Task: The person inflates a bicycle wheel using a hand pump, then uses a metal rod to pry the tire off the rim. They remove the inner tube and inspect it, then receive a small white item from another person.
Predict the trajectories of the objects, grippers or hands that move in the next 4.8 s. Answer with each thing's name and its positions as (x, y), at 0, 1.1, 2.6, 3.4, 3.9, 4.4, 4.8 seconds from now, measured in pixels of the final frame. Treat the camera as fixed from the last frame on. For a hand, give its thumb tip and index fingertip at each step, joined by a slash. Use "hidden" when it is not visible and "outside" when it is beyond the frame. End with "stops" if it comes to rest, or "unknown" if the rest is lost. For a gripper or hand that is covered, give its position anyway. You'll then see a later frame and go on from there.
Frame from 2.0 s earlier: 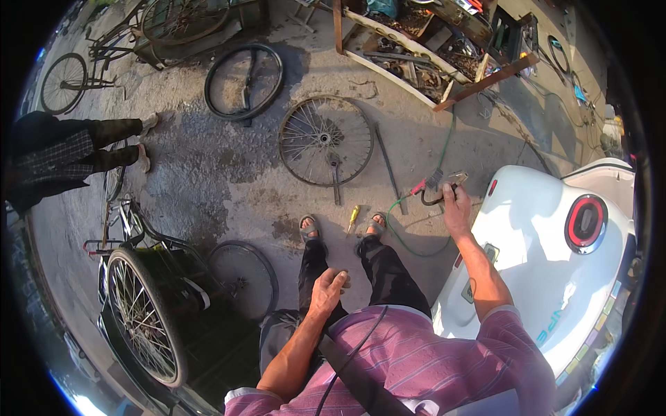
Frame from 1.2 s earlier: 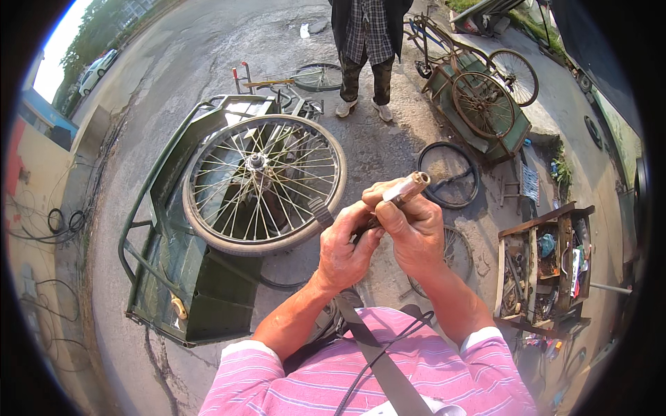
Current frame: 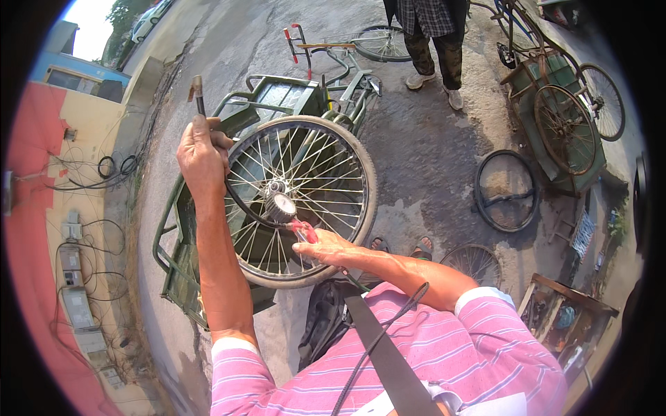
red tire inflator gun with hose: (300, 228) (310, 242) (316, 242) stops
left hand: (203, 117)/(220, 123) (334, 171)/(334, 162) (332, 168)/(326, 165) (337, 169)/(332, 169) stops
right hand: (297, 249)/(304, 245) (355, 160)/(351, 159) (349, 144)/(340, 159) stops

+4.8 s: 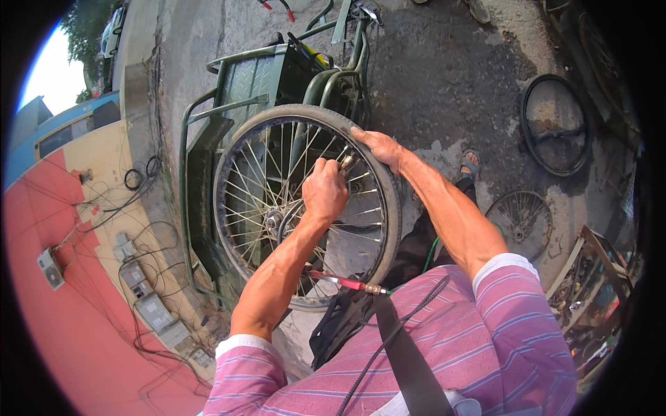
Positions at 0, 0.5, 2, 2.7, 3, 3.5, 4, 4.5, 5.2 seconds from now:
right hand: (353, 128)/(345, 147) (354, 128)/(349, 145) (345, 274)/(359, 272) stops

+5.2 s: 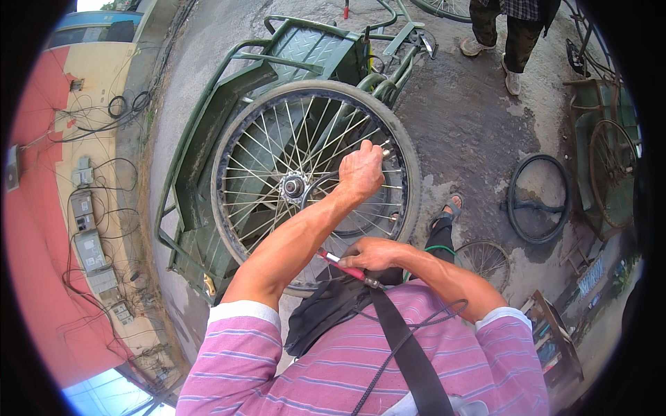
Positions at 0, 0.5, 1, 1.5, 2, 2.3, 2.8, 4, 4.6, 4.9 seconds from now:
left hand: (373, 169)/(373, 159) (374, 167)/(373, 159) (374, 164)/(371, 160) (372, 159)/(367, 155) (371, 160)/(361, 156) (369, 159)/(360, 154) (371, 162)/(362, 158) (376, 160)/(362, 156) (367, 164)/(354, 159) (315, 165)/(311, 160)
right hand: (341, 263)/(347, 264) (341, 263)/(347, 265) (339, 263)/(347, 265) (341, 263)/(345, 263) (341, 262)/(347, 264) (341, 264)/(347, 265) (397, 170)/(399, 163) (394, 129)/(386, 146) stops

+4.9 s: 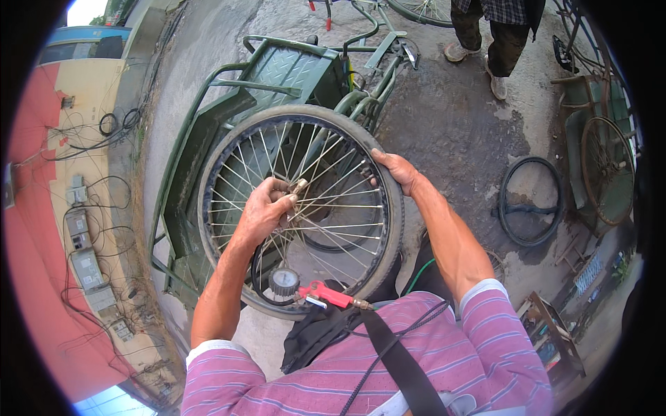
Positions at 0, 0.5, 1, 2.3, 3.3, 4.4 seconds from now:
red tire inflator gun with hose: (325, 294) (325, 289) (325, 289) (304, 307) (306, 305) (405, 277)
tricycle wheel with gray tire and shiny spokes: (301, 211) (302, 211) (303, 211) (310, 206) (313, 202) (280, 240)
left hand: (293, 198)/(290, 192) (255, 203)/(257, 192) (292, 231)/(295, 219) (281, 262)/(285, 245) (281, 262)/(283, 249) (358, 283)/(357, 269)
right hand: (373, 148)/(365, 165) (414, 180)/(384, 200) (415, 180)/(391, 198) (418, 206)/(399, 223) (418, 216)/(404, 215) (409, 262)/(395, 283)

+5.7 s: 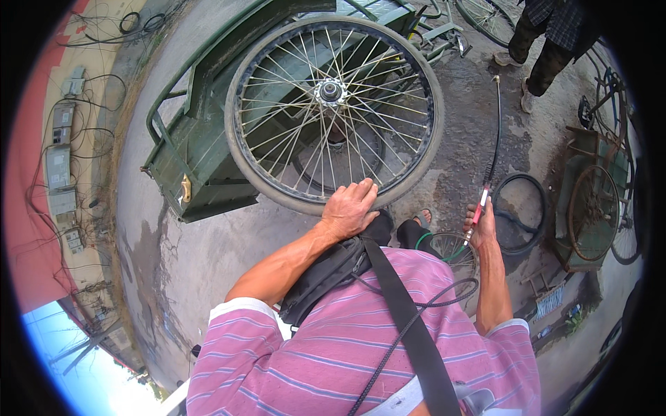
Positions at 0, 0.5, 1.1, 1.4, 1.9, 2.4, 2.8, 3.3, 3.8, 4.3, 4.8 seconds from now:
red tire inflator gun with hose: (481, 206) (499, 254) (477, 296) (451, 282) (435, 283) stops
tricycle wheel with gray tire and shiny spokes: (334, 115) (328, 114) (330, 110) (319, 106) (343, 119) (348, 118) (360, 118) (361, 122) (338, 104) (326, 104) (329, 116)
left hand: (373, 216)/(375, 187) (355, 208)/(352, 184) (237, 152)/(236, 153) (227, 145)/(231, 148) (289, 138)/(291, 146) (325, 131)/(324, 138) (344, 137)/(339, 143) (331, 149)/(322, 154) (282, 145)/(280, 155) (250, 140)/(251, 146) (263, 143)/(256, 147)
right hand: (491, 196)/(470, 206) (503, 251)/(494, 256) (491, 302)/(489, 302) (466, 321)/(463, 320) (434, 347)/(431, 347) (406, 350)/(402, 348) (406, 363)/(403, 361) (411, 376)/(407, 374) (406, 372)/(404, 370) (409, 360)/(406, 359) (451, 322)/(450, 320)

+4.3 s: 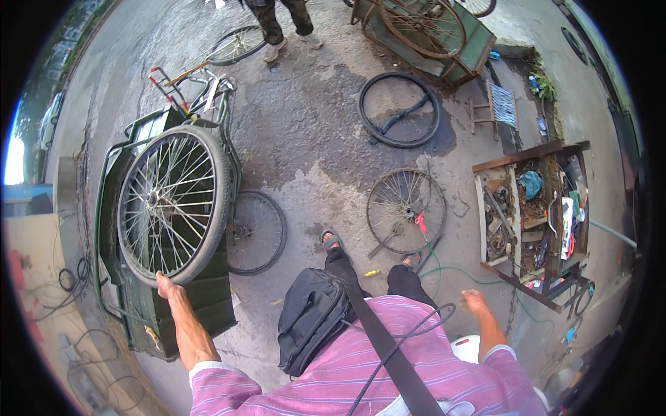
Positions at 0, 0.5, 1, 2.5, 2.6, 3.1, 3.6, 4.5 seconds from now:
long metal pry rod: (429, 256) (429, 256) (429, 256) (429, 256) (429, 256) (420, 268) (415, 299) (163, 326)
tricycle wheel with gray tire and shiny spokes: (173, 206) (170, 208) (154, 232) (153, 197) (127, 190) (124, 168) (158, 197) (138, 250)
left hand: (157, 268)/(166, 275) (162, 263)/(168, 271) (155, 262)/(161, 270) (129, 262)/(136, 263) (116, 260)/(122, 262) (119, 233)/(124, 237) (137, 262)/(144, 264) (187, 310)/(190, 296)
right hand: (463, 292)/(462, 294) (442, 225)/(442, 226) (212, 246)/(202, 229) (412, 281)/(411, 284) (409, 276)/(410, 278) (409, 280)/(415, 282) (409, 309)/(411, 312) (200, 321)/(188, 312)

